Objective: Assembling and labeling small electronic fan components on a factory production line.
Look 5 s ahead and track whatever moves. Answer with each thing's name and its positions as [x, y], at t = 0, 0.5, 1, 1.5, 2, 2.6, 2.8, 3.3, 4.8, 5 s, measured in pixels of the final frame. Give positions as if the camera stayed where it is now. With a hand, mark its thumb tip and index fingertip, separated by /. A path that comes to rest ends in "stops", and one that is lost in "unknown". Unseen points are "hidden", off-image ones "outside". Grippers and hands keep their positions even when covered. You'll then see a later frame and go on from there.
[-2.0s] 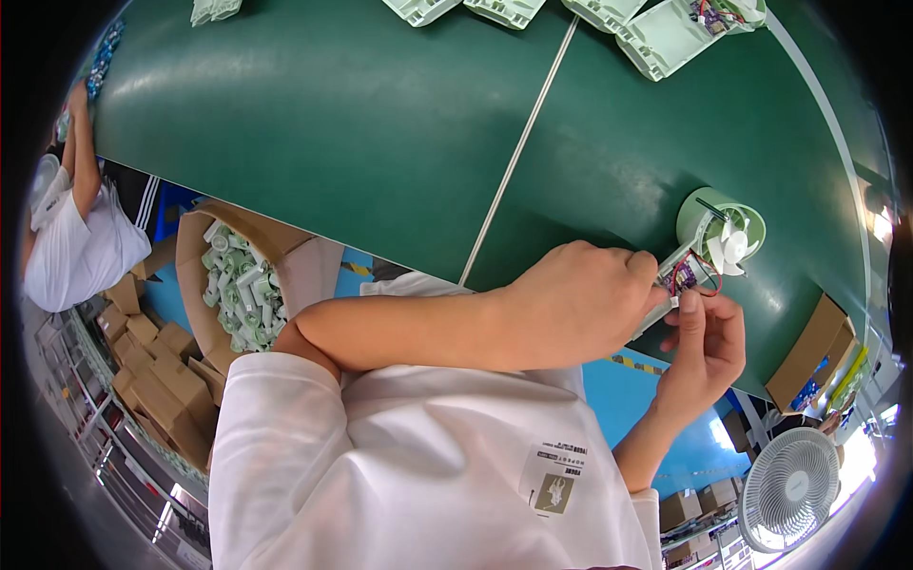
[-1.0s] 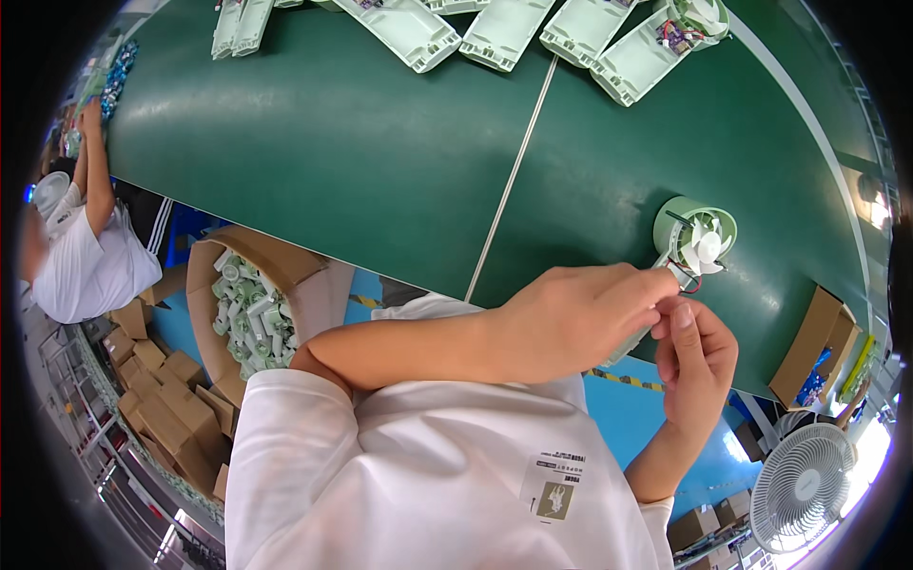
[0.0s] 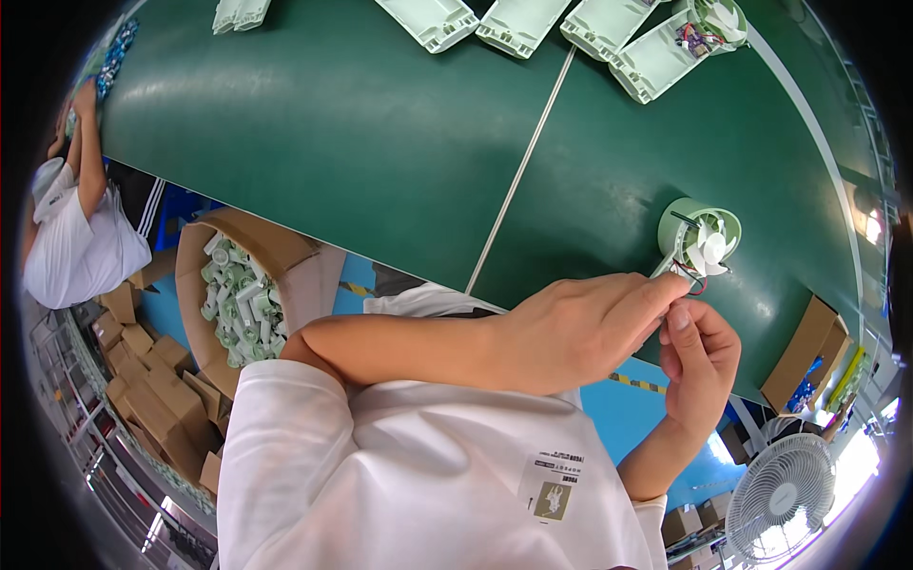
mint-green handheld fan assembly: [676, 275] [679, 276] [673, 284] [673, 281] [625, 254] [592, 206] [591, 205] [589, 209] [649, 261] [649, 261]
left hand: [647, 316]/[675, 282] [646, 315]/[679, 265] [641, 310]/[613, 301] [630, 304]/[609, 299] [622, 275]/[612, 267] [590, 234]/[578, 223] [586, 233]/[575, 218] [580, 237]/[571, 225] [618, 336]/[644, 323] [629, 330]/[656, 304]
right hand: [682, 308]/[664, 306] [675, 309]/[660, 302] [683, 293]/[682, 282] [664, 298]/[668, 288] [648, 273]/[655, 259] [831, 305]/[837, 307] [799, 308]/[807, 320] [817, 319]/[807, 330] [640, 355]/[631, 352] [649, 334]/[643, 332]

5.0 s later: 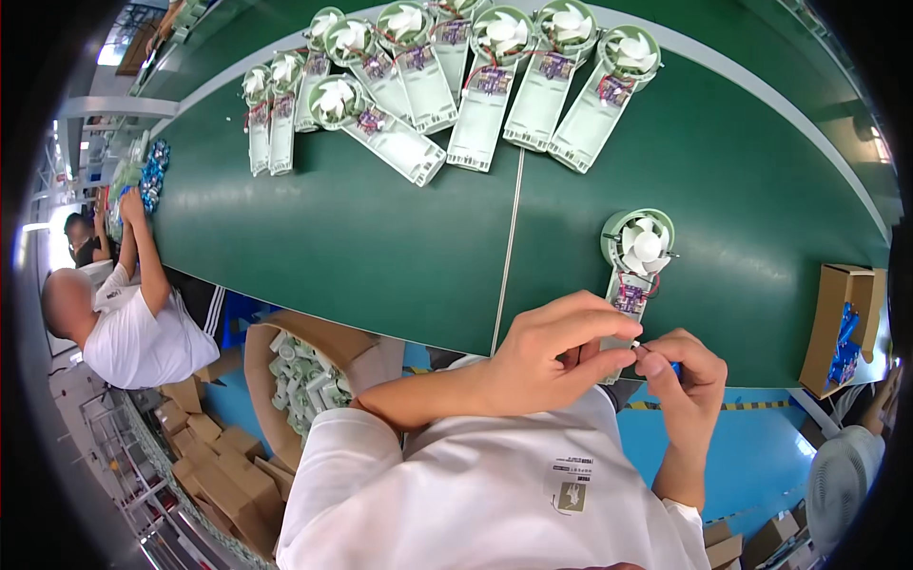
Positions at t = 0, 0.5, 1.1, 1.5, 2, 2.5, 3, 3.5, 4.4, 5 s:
blue cylindrical battery: [675, 370] [684, 360] [693, 348] [686, 336] [677, 347] [674, 347] [657, 359] [629, 352] [618, 342] [628, 339]
left hand: [621, 358]/[636, 331] [625, 352]/[627, 332] [623, 343]/[606, 295] [621, 333]/[593, 327] [625, 332]/[598, 325] [624, 333]/[597, 327] [623, 377]/[605, 273] [610, 389]/[616, 291] [614, 386]/[615, 296] [658, 285]/[637, 303]
right hand: [644, 357]/[639, 357] [642, 349]/[645, 339] [664, 341]/[663, 337] [658, 321]/[662, 310] [658, 316]/[662, 306] [653, 315]/[660, 311] [649, 318]/[650, 297] [636, 346]/[651, 319] [624, 339]/[648, 301] [645, 333]/[657, 296]

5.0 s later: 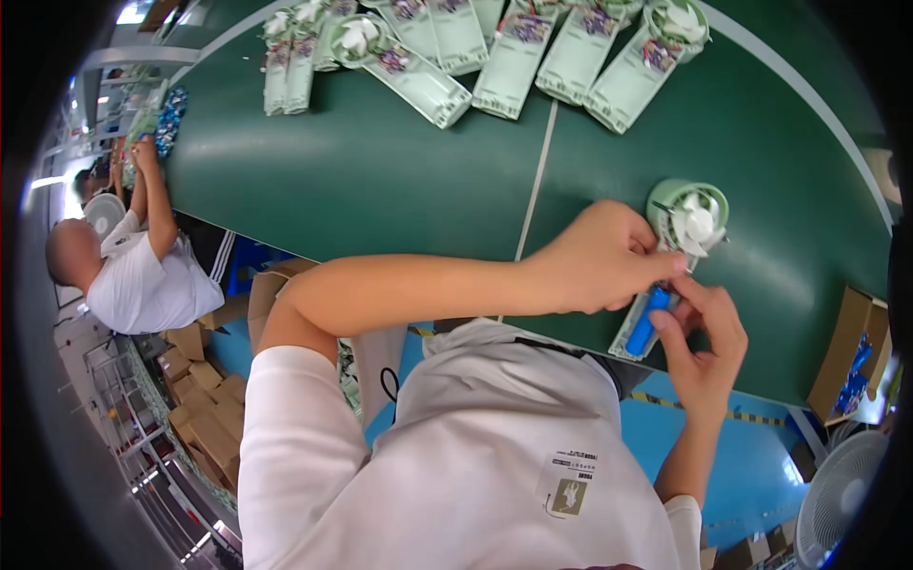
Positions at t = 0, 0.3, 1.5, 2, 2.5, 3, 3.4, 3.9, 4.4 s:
mint-green handheld fan assembly: [668, 268] [765, 195] outside outside outside outside outside outside hidden
mint-green handheld fan assembly: [652, 61] [652, 61] [652, 61] [652, 61] [652, 61] [652, 61] [652, 61] [665, 66] [658, 293]
blue cylindrical battery: [648, 321] [746, 225] outside outside outside outside outside outside hidden
left hand: [687, 266]/[662, 283] [773, 183]/[755, 189] [530, 227]/[546, 192] [466, 350]/[462, 338] [429, 434]/[435, 418] [425, 402]/[421, 391] [417, 366]/[401, 361] [607, 147]/[618, 128] [622, 374]/[630, 347]
right hand: [666, 317]/[683, 279] [732, 329]/[745, 314] unknown

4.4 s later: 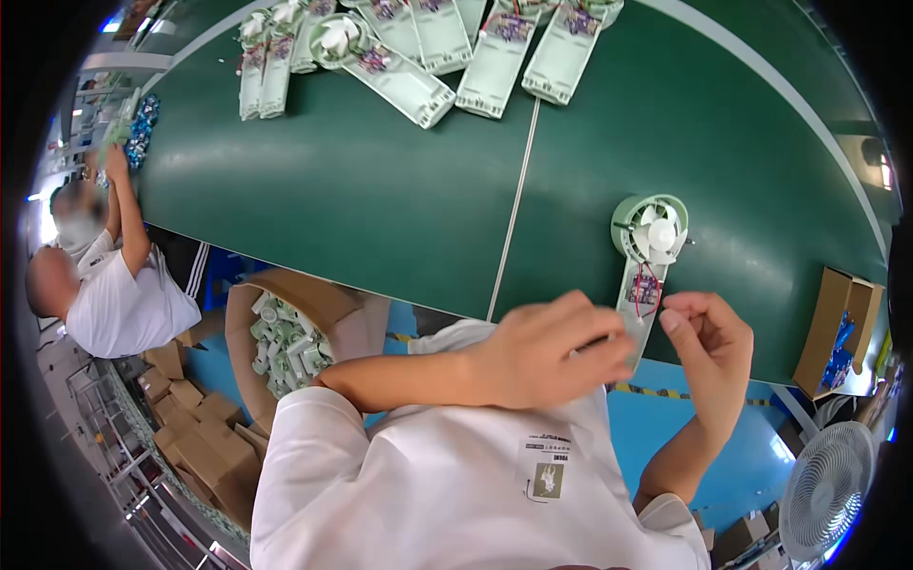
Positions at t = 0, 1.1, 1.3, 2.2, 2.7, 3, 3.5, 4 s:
mint-green handheld fan assembly: [645, 288] [645, 285] [645, 289] [663, 280] [675, 278] [680, 276] [677, 276] [673, 273]
left hand: [616, 369]/[623, 342] [633, 332]/[625, 306] [637, 331]/[617, 287] [636, 313]/[604, 316] [642, 316]/[610, 316] [620, 325]/[612, 318] [637, 320]/[613, 318] [635, 317]/[612, 316]
right hand: [672, 310]/[671, 303] [655, 314]/[649, 303] [662, 308]/[658, 302] [668, 290]/[670, 306] [669, 293]/[680, 303] [670, 292]/[684, 309] [667, 297]/[679, 307] [674, 293]/[682, 294]

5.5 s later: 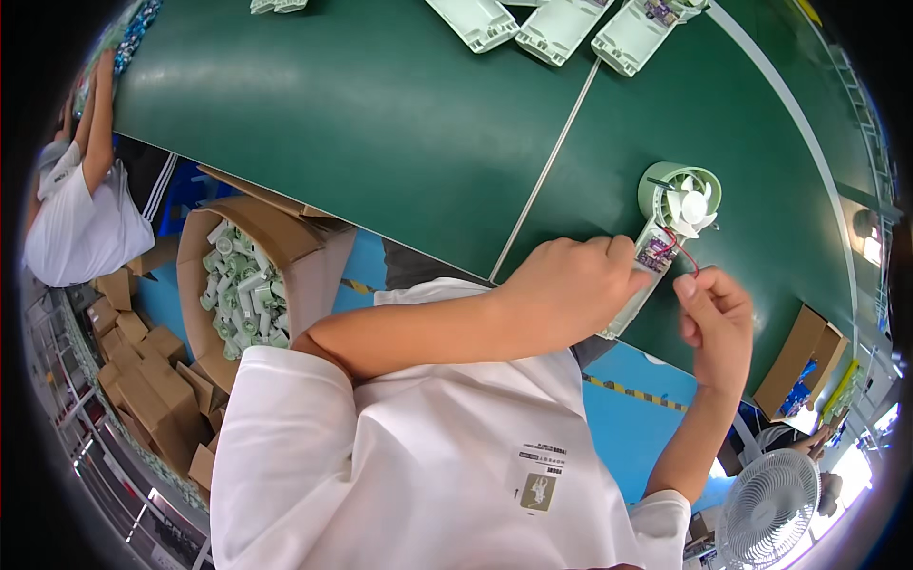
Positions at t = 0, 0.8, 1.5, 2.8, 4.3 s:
mint-green handheld fan assembly: [656, 251] [658, 249] [652, 250] [663, 215] [658, 232]
left hand: [635, 288]/[606, 266] [632, 300]/[648, 287] [634, 287]/[613, 249] [645, 245]/[618, 229] [581, 250]/[582, 216]
right hand: [680, 273]/[680, 290] [675, 292]/[663, 290] [673, 284]/[672, 274] [667, 235]/[658, 237] [824, 347]/[825, 347]

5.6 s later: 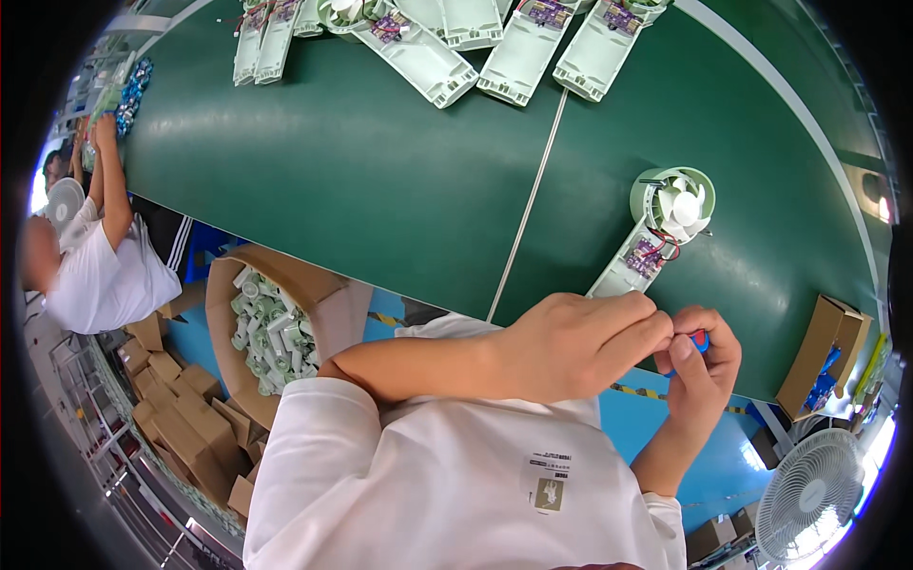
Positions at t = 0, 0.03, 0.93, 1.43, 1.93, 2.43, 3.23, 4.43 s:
blue cylindrical battery: [698, 343] [698, 342] [691, 319] [691, 315] [659, 326] [635, 314] [610, 311] [607, 304]
left hand: [647, 342]/[654, 324] [645, 342]/[653, 322] [643, 299]/[622, 275] [637, 301]/[629, 268] [617, 363]/[638, 259] [611, 362]/[629, 264] [613, 353]/[627, 264] [632, 245]/[604, 266]
right hand: [677, 335]/[673, 330] [677, 335]/[675, 330] [669, 288]/[675, 283] [672, 279]/[685, 267] [680, 315]/[674, 278] [642, 310]/[661, 290] [619, 299]/[654, 263] [624, 296]/[640, 267]

